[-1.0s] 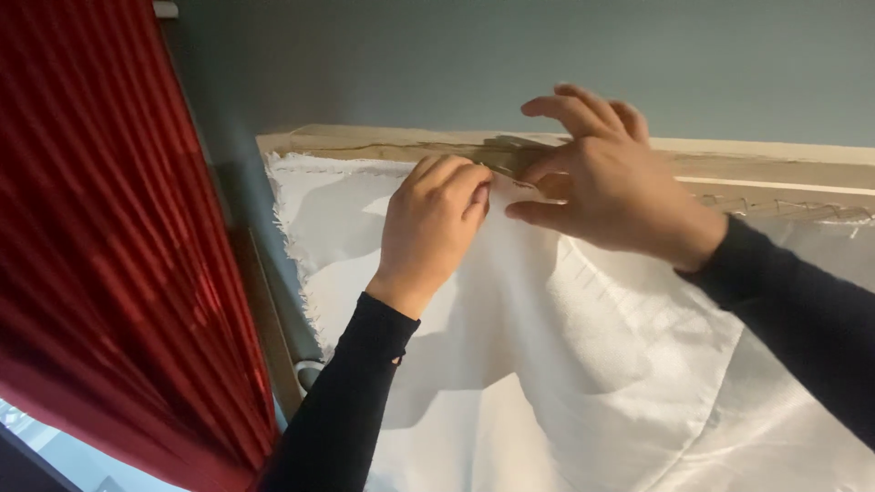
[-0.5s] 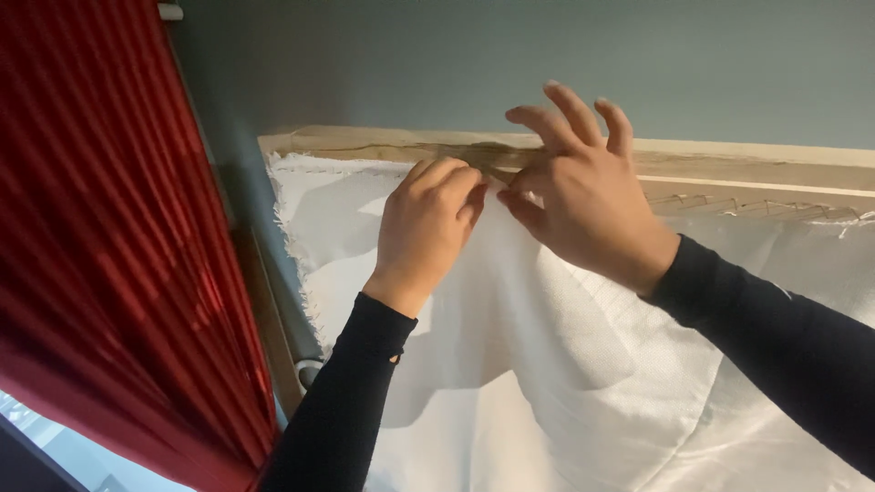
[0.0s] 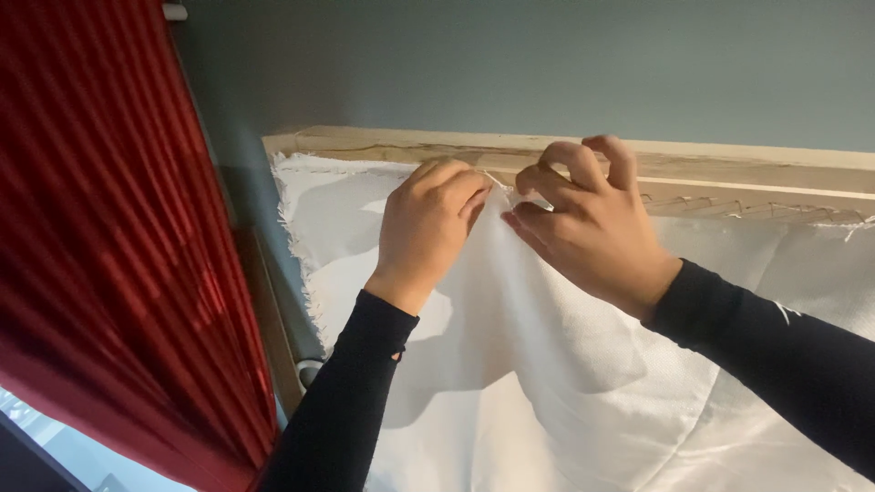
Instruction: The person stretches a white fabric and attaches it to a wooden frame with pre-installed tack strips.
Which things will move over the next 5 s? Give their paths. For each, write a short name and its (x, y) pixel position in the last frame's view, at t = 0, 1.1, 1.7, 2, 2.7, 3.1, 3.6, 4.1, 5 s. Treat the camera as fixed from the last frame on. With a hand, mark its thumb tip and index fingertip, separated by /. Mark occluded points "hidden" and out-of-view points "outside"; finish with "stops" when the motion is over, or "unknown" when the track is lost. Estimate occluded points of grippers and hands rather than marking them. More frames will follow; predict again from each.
left hand: (482, 191)/(479, 189) (480, 188)/(476, 183) (479, 190)/(478, 185) (484, 192)/(480, 188) (492, 194)/(480, 190) (518, 197)/(503, 175) (520, 187)/(521, 176) (510, 179)/(513, 164) (500, 190)/(504, 177)
right hand: (512, 220)/(525, 214) (502, 196)/(526, 199) (519, 187)/(531, 188) (525, 183)/(535, 187) (533, 185)/(546, 186) (525, 181)/(548, 179) (539, 220)/(552, 202) (532, 201)/(546, 200) (539, 187)/(547, 188)

